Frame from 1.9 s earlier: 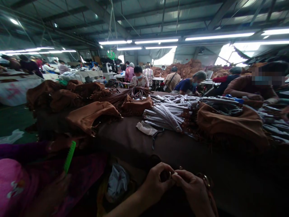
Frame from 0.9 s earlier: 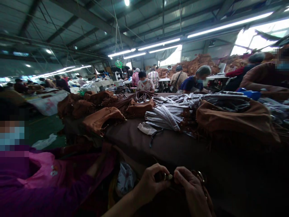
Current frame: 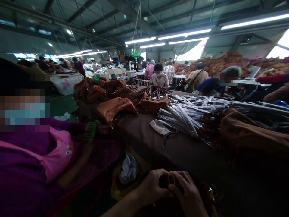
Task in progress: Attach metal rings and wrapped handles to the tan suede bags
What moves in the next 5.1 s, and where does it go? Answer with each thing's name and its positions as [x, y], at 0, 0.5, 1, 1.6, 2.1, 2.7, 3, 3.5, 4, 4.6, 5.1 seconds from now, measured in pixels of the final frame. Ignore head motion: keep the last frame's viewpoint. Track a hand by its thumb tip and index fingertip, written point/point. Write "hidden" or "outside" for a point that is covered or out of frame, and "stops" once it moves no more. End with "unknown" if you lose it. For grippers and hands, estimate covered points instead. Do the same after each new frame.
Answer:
tan suede fringed bag: [181, 204] [162, 195] [159, 198] [167, 211] [169, 203] [165, 208] [164, 207] [166, 206] [163, 207] [163, 211] [163, 210]
gold metal ring: [171, 180] [163, 172] [163, 179] [167, 185] [170, 179] [168, 181] [167, 182] [167, 184] [165, 181] [163, 185] [164, 186]
left hand: [174, 198]/[172, 181] [161, 185]/[163, 178] [161, 193]/[163, 175] [164, 203]/[167, 176] [170, 194]/[170, 172] [169, 194]/[171, 182] [168, 196]/[168, 184] [167, 196]/[167, 184] [165, 190]/[166, 183] [163, 194]/[163, 190] [162, 195]/[164, 186]
right hand: [171, 184]/[169, 175] [164, 175]/[162, 168] [160, 181]/[161, 173] [170, 184]/[166, 178] [168, 184]/[167, 184] [167, 185]/[168, 192] [166, 184]/[166, 187] [169, 182]/[167, 175] [164, 184]/[163, 177] [163, 178]/[161, 184] [165, 179]/[160, 180]

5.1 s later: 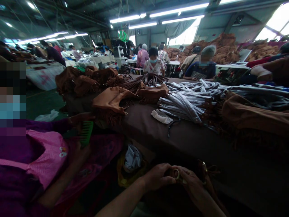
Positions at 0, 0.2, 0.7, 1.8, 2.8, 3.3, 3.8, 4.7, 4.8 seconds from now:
tan suede fringed bag: [178, 196] [179, 195] [179, 195] [180, 197] [159, 163] [160, 162] [161, 162] [177, 177] [177, 178]
white-wrapped brown handle: hidden hidden hidden hidden [187, 111] [187, 113] [175, 120] [179, 122] [181, 138]
gold metal ring: [176, 174] [175, 174] [177, 173] [177, 175] hidden hidden hidden [170, 160] [170, 160]
left hand: [175, 182]/[175, 173] [175, 185]/[175, 173] [177, 187]/[177, 171] [175, 180]/[181, 174] [171, 165]/[172, 162] unknown
right hand: [178, 168]/[172, 168] [177, 178]/[171, 170] [177, 177]/[175, 169] [180, 178]/[176, 170] [186, 104]/[189, 105] [198, 121]/[196, 123] [177, 120]/[179, 121] [176, 122]/[177, 125] [175, 140]/[181, 145]

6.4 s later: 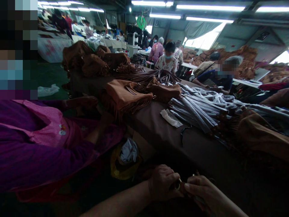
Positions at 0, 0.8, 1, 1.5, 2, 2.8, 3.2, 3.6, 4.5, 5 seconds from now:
tan suede fringed bag: [176, 202] [179, 198] [178, 203] [183, 210] [180, 207] [186, 213] outside [208, 209] outside outside
white-wrapped brown handle: [190, 192] [194, 200] [195, 207] outside [189, 210] outside [235, 216] [219, 188] [220, 171] [252, 172]
gold metal ring: [178, 183] [185, 182] [187, 187] [191, 203] [181, 192] hidden hidden hidden [193, 165] hidden
gold metal ring: [206, 182] [206, 182] [206, 182] [206, 182] [206, 182] hidden hidden outside outside hidden
left hand: [185, 201]/[180, 181] [189, 187]/[181, 181] [188, 190]/[183, 186] [187, 210]/[181, 205] [178, 196]/[175, 193] outside/[181, 216] [195, 165]/[188, 161] [197, 155]/[188, 151] [202, 146]/[193, 149] [211, 165]/[200, 164]
right hand: [182, 182]/[189, 194] [189, 193]/[187, 209] [190, 198]/[189, 215] [193, 209]/outside [182, 197]/[188, 216] [190, 187]/[187, 170] unknown

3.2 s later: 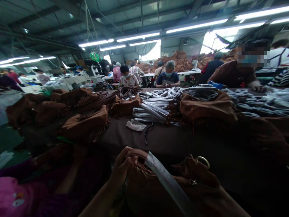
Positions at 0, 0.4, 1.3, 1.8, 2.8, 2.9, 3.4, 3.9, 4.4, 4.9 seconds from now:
tan suede fringed bag: [169, 193] [167, 185] [168, 187] [169, 183] [169, 178] [167, 183] [164, 183] [164, 188] [166, 189] [169, 188]
white-wrapped brown handle: [165, 178] [172, 163] [165, 150] [170, 140] [172, 143] [171, 147] [149, 158] [142, 169] [133, 162] [134, 164]
gold metal ring: hidden [196, 158] [196, 158] hidden hidden hidden [180, 162] [184, 167] [188, 168] [192, 165]
left hand: [132, 157]/[134, 156] [148, 147]/[145, 147] [144, 139]/[143, 144] [151, 150]/[150, 153] [213, 125]/[206, 134] [214, 127]/[208, 135] [184, 149]/[177, 152] [174, 169]/[175, 169] [182, 170]/[174, 167] [182, 170]/[180, 169]

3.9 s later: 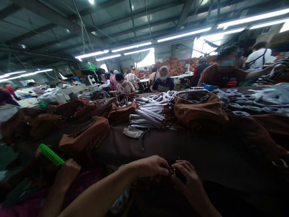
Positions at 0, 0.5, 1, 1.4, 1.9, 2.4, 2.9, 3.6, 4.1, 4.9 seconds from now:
tan suede fringed bag: [160, 196] [162, 196] [166, 195] [166, 194] [167, 195] [168, 198] [168, 199] [169, 200] [163, 199] [164, 202]
white-wrapped brown handle: [138, 178] [128, 171] [130, 172] [129, 174] [132, 169] [134, 168] [132, 172] [132, 176] [130, 167] [132, 166]
gold metal ring: [173, 172] [175, 171] [175, 169] [176, 169] [176, 173] [176, 174] [179, 174] [176, 172] [175, 175] [175, 176]
left hand: [169, 175]/[171, 175] [176, 175]/[170, 172] [177, 176]/[175, 174] [179, 175]/[174, 173] [180, 181]/[175, 176] [179, 184]/[176, 181] [183, 181]/[179, 180] [179, 176]/[175, 176] [181, 180]/[174, 178] [178, 177]/[173, 179]
right hand: [173, 175]/[172, 168] [173, 177]/[175, 163] [174, 175]/[173, 167] [174, 176]/[178, 163] [175, 179]/[174, 171] [178, 178]/[176, 173] [177, 180]/[176, 170] [176, 178]/[175, 169] [175, 182]/[173, 171] [174, 180]/[172, 171]

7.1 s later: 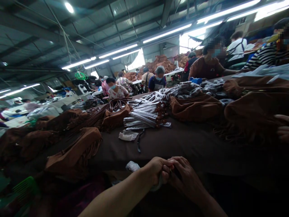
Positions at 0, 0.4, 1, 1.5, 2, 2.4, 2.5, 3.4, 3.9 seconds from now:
white-wrapped brown handle: [134, 168] [133, 167] [133, 167] [133, 168] [134, 168] [134, 169] [134, 169] [138, 174] [133, 168]
left hand: [172, 164]/[171, 167] [173, 161]/[172, 167] [170, 165]/[171, 170] [171, 167]/[172, 172] [170, 171]/[168, 174] [170, 171]/[169, 174] [170, 172]/[171, 174] [171, 171]/[168, 173] [166, 169]/[168, 174]
right hand: [171, 172]/[168, 166] [172, 169]/[171, 167] [169, 171]/[168, 169] [171, 172]/[170, 173] [171, 173]/[168, 173] [170, 174]/[167, 168] [170, 176]/[168, 169] [170, 178]/[169, 170] [172, 173]/[171, 174]

